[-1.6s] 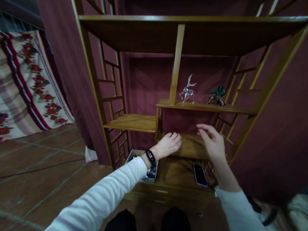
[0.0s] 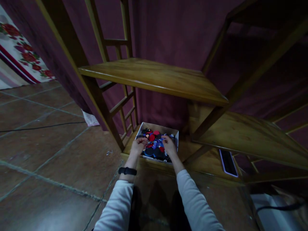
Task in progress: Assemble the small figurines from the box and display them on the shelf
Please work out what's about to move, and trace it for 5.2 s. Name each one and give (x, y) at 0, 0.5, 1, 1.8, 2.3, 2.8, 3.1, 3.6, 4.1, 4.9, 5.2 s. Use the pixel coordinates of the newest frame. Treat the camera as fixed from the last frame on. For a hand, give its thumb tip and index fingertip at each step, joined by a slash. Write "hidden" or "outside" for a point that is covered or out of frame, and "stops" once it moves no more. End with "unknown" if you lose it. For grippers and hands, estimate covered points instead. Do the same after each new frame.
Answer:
round blue figurine base: hidden hidden (148, 146) (142, 142) (149, 143) (156, 144) (158, 145) (163, 144) (163, 146) (165, 149) (166, 153)
small blue and white figurine: hidden hidden hidden (165, 140) (167, 143) (162, 141) (162, 142) (165, 142) (166, 143) (168, 146) (172, 151)
left hand: (148, 142)/(148, 141) (151, 156)/(150, 149) unknown
right hand: (163, 141)/(160, 139) (157, 153)/(159, 146) (164, 148)/(164, 142) (165, 144)/(161, 140) (166, 146)/(165, 141) (161, 145)/(159, 138) (163, 145)/(159, 139) (166, 143)/(163, 141) (167, 145)/(163, 139) (168, 149)/(165, 140) (170, 154)/(169, 146)

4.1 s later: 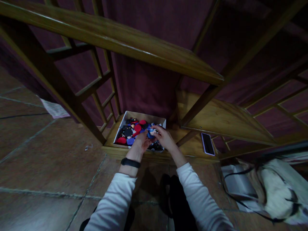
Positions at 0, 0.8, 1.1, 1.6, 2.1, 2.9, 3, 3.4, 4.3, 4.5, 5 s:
round blue figurine base: (150, 135) (152, 138) (154, 142) (178, 165) (216, 190) (243, 229) (239, 226) outside (248, 165) (229, 138) (196, 120)
small blue and white figurine: (153, 132) (155, 134) (159, 139) (187, 163) (228, 193) outside (254, 227) outside (258, 160) (238, 130) (199, 114)
right hand: (154, 134)/(150, 128) (155, 137)/(152, 129) (158, 142)/(156, 134) (186, 169)/(183, 159) (233, 202)/(222, 188) outside/(250, 219) outside/(247, 217) outside/(250, 230) (269, 179)/(251, 152) (238, 138)/(229, 126) (199, 118)/(198, 114)

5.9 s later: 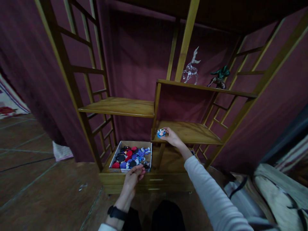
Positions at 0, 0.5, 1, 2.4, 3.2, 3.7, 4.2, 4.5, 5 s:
left hand: (143, 169)/(143, 166) (124, 159)/(123, 157) unknown
right hand: (160, 138)/(162, 130) (156, 155)/(153, 153) (141, 161)/(137, 156) (145, 148)/(146, 148) (148, 148)/(150, 148) stops

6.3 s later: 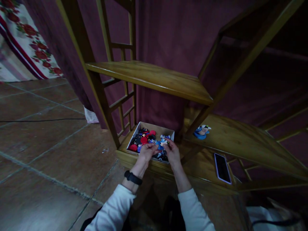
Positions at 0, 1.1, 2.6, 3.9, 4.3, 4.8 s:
round blue figurine base: (158, 146) (161, 147) (161, 146) (162, 149) (162, 151) (164, 152)
left hand: (161, 145)/(160, 146) (161, 146)/(160, 147) (162, 145)/(160, 147) (161, 147)/(160, 144) (162, 147)/(160, 147) (164, 151)/(162, 147)
right hand: (164, 144)/(165, 138) (165, 147)/(163, 141) (164, 147)/(163, 142) (166, 146)/(165, 142) (164, 148)/(163, 147) (169, 149)/(166, 145)

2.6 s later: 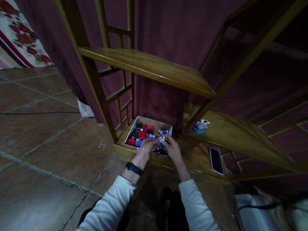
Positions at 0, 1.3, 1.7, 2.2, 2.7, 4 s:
small blue and white figurine: (163, 139) (162, 139) (162, 140) (163, 141) (166, 171) (164, 192)
round blue figurine base: (159, 141) (161, 143) (160, 145) (163, 146) (166, 178) (163, 199)
left hand: (160, 139)/(159, 141) (159, 141)/(158, 139) (160, 142)/(158, 141) (162, 145)/(160, 141) (169, 184)/(168, 174) (165, 200)/(162, 184)
right hand: (162, 142)/(161, 136) (164, 140)/(163, 137) (162, 142)/(161, 141) (167, 143)/(165, 139) (170, 176)/(168, 169) (167, 204)/(166, 188)

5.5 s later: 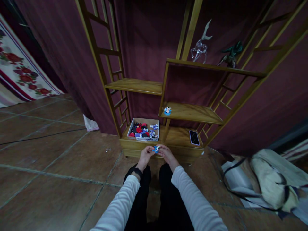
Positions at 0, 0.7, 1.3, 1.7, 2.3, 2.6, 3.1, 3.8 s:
small blue and white figurine: (157, 148) (154, 148) (155, 147) (158, 147) (161, 147) (165, 145) (182, 103) (169, 101)
round blue figurine base: (155, 151) (154, 152) (155, 151) (157, 152) (159, 151) (163, 148) (180, 106) (168, 104)
left hand: (156, 152)/(154, 150) (154, 148)/(154, 149) (156, 150)/(154, 148) (157, 150)/(155, 148) (161, 152)/(160, 149) (158, 148)/(157, 145) (155, 149)/(155, 147) (154, 158)/(155, 157)
right hand: (158, 149)/(158, 146) (157, 149)/(157, 148) (157, 149)/(157, 146) (158, 151)/(158, 147) (160, 150)/(160, 148) (164, 147)/(164, 145) (181, 104)/(182, 102) (167, 102)/(169, 102)

